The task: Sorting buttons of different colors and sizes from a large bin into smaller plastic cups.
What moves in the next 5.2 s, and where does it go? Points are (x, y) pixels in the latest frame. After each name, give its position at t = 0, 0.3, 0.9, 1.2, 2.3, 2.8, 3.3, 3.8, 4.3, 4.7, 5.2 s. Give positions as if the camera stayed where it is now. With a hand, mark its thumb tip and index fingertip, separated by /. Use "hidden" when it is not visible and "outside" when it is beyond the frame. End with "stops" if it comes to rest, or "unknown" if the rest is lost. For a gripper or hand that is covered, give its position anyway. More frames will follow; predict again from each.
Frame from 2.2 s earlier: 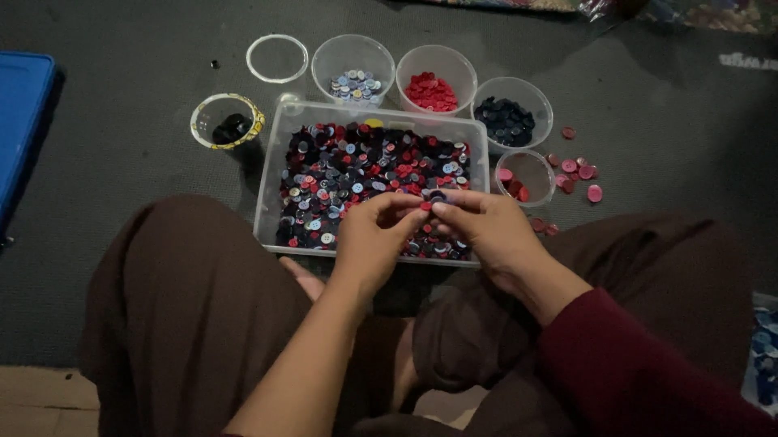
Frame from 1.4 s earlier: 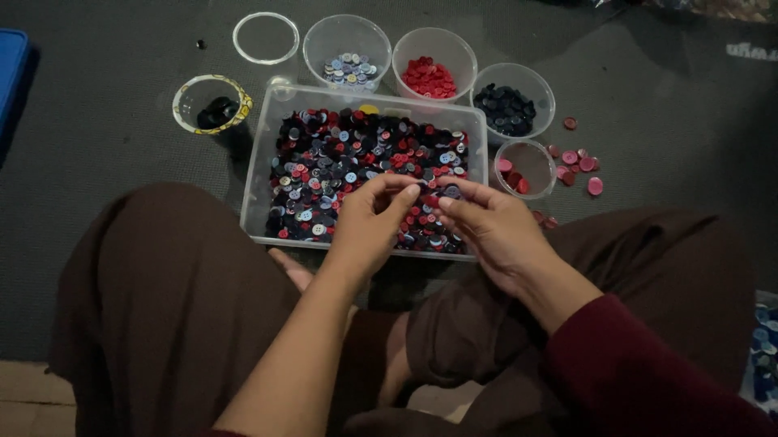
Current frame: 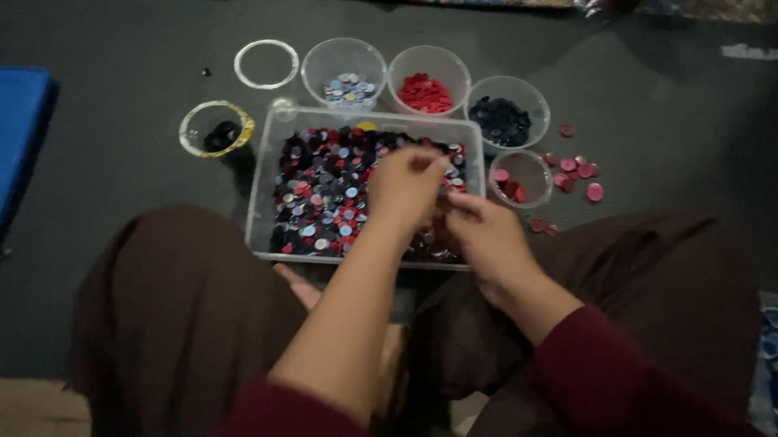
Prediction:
left hand: (444, 168)/(440, 165) (444, 217)/(438, 204) (449, 119)/(428, 117) (446, 193)/(442, 185) (380, 197)/(374, 196) (385, 234)/(387, 231) (385, 239)/(387, 231) (385, 240)/(387, 233) (394, 233)/(390, 226) (400, 224)/(401, 226) (406, 223)/(408, 221)
right hand: (440, 219)/(442, 196) (444, 211)/(452, 191) (451, 209)/(459, 194) (457, 192)/(460, 186) (421, 257)/(424, 239) (409, 256)/(411, 241) (415, 253)/(413, 238) (419, 248)/(413, 238) (428, 232)/(423, 222) (434, 224)/(430, 214) (433, 213)/(431, 206)

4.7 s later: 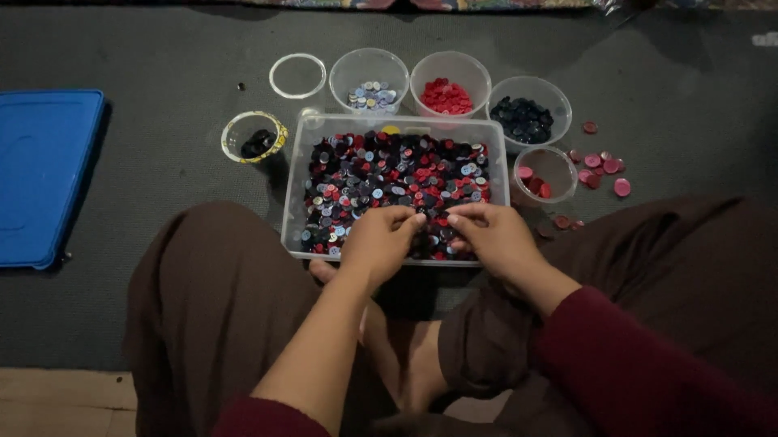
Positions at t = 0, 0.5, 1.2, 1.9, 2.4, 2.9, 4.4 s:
dark navy button: hidden (447, 216) (444, 206) (459, 197) (515, 125) hidden hidden
left hand: (420, 222)/(422, 225) (426, 221)/(428, 219) (434, 214)/(428, 210) (437, 208)/(437, 204) (436, 208)/(437, 202) (436, 180)/(437, 181) (429, 239)/(428, 231)
right hand: (454, 222)/(450, 213) (453, 211)/(451, 204) (447, 208)/(449, 199) (464, 195)/(463, 195) (533, 115)/(520, 131) (477, 185)/(483, 170) (445, 231)/(440, 217)

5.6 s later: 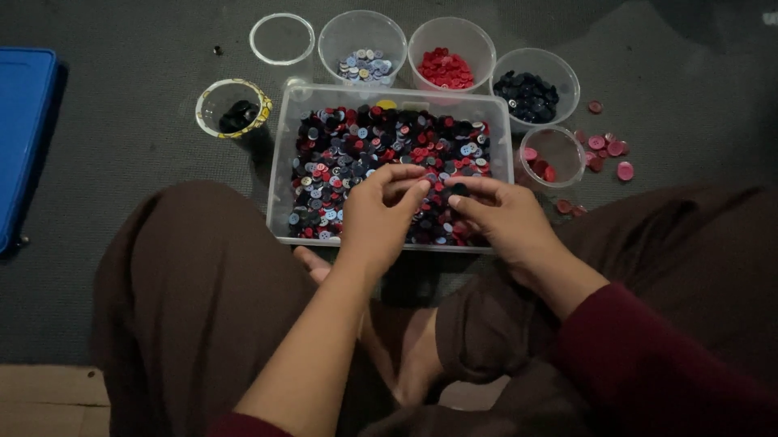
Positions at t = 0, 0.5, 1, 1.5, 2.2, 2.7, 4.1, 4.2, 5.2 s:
dark navy button: hidden hidden hidden hidden hidden hidden (418, 182) (418, 183) (506, 100)
left hand: (425, 187)/(424, 174) (434, 199)/(434, 180) (428, 178)/(424, 165) (420, 120)/(410, 114) (379, 215)/(379, 207) (390, 220)/(389, 211) (410, 179)/(417, 166) (410, 182)/(417, 165) (505, 106)/(482, 105)
right hand: (446, 202)/(448, 180) (445, 195)/(446, 184) (454, 194)/(453, 192) (460, 201)/(454, 198) (407, 53)/(405, 73) (410, 230)/(407, 220) (439, 187)/(441, 182) (441, 187)/(442, 183) (447, 205)/(446, 192)

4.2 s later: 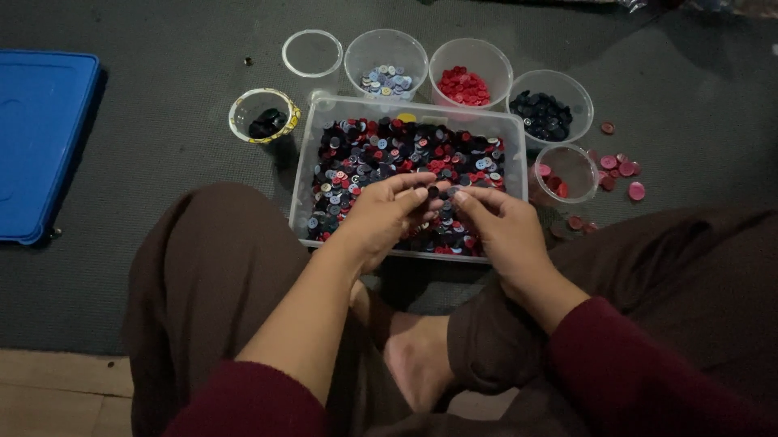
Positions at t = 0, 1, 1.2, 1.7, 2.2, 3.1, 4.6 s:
dark navy button: (433, 192) (520, 115) hidden hidden hidden hidden hidden
light blue button: (453, 192) hidden hidden (460, 192) (414, 80) hidden hidden
left hand: (425, 190)/(432, 175) (520, 120)/(497, 118) (464, 163)/(456, 156) (455, 203)/(453, 192) (415, 83)/(389, 88) (420, 215)/(414, 201) (452, 204)/(440, 190)
right hand: (455, 196)/(456, 193) (460, 214)/(459, 202) (462, 197)/(463, 196) (470, 191)/(463, 194) (465, 201)/(462, 197) (502, 91)/(500, 110) (458, 206)/(460, 194)

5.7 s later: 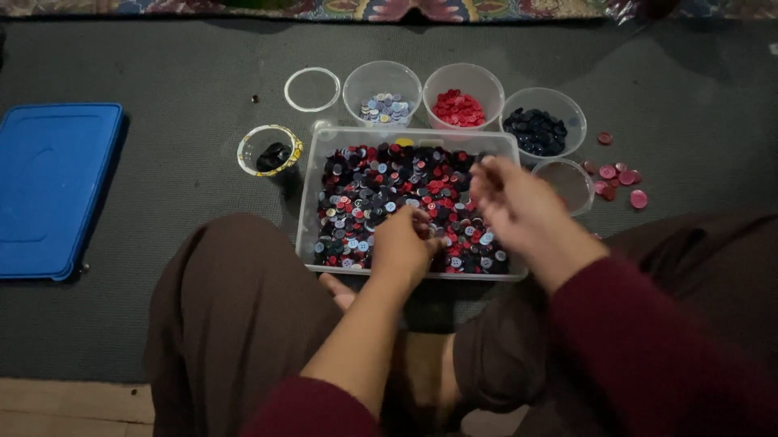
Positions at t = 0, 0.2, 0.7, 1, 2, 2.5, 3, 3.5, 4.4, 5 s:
dark navy button: (483, 158) (530, 105) hidden hidden hidden hidden hidden hidden hidden hidden
left hand: (442, 246)/(429, 226) (438, 251)/(434, 237) (435, 237)/(435, 232) (436, 227)/(434, 221) (435, 215)/(436, 215) (431, 206)/(426, 208) (476, 166)/(477, 174) (419, 237)/(417, 231) (423, 240)/(419, 232) (419, 251)/(412, 243)
right hand: (491, 158)/(483, 163) (536, 113)/(530, 120) (481, 175)/(490, 159) (436, 234)/(439, 215) (454, 215)/(451, 212) (457, 214)/(454, 214) (463, 217)/(458, 217) (470, 126)/(463, 132) (448, 247)/(446, 236) (452, 248)/(449, 237)

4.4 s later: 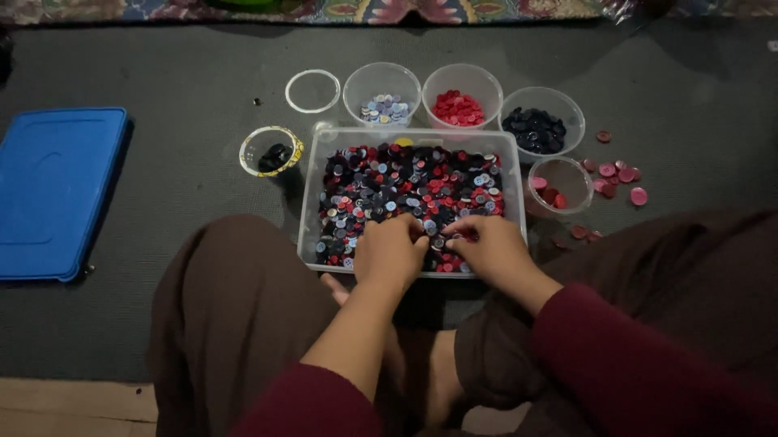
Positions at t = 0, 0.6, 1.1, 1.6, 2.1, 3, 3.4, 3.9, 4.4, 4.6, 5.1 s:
black button: hidden hidden hidden hidden hidden (449, 220) (449, 224) (448, 232) (305, 146) (297, 141) hidden
left hand: (425, 240)/(420, 232) (421, 251)/(414, 243) (420, 253)/(412, 243) (421, 255)/(415, 249) (422, 254)/(421, 251) (442, 223)/(440, 211) (443, 227)/(439, 211) (441, 244)/(441, 232) (304, 158)/(302, 147) (299, 153)/(291, 143) (445, 239)/(444, 225)
right hand: (450, 248)/(448, 236) (453, 248)/(451, 237) (453, 250)/(450, 239) (456, 254)/(453, 242) (452, 245)/(450, 230) (450, 219)/(462, 193) (451, 225)/(464, 189) (452, 241)/(453, 194) (452, 246)/(443, 214) (448, 244)/(443, 213) (451, 223)/(452, 219)

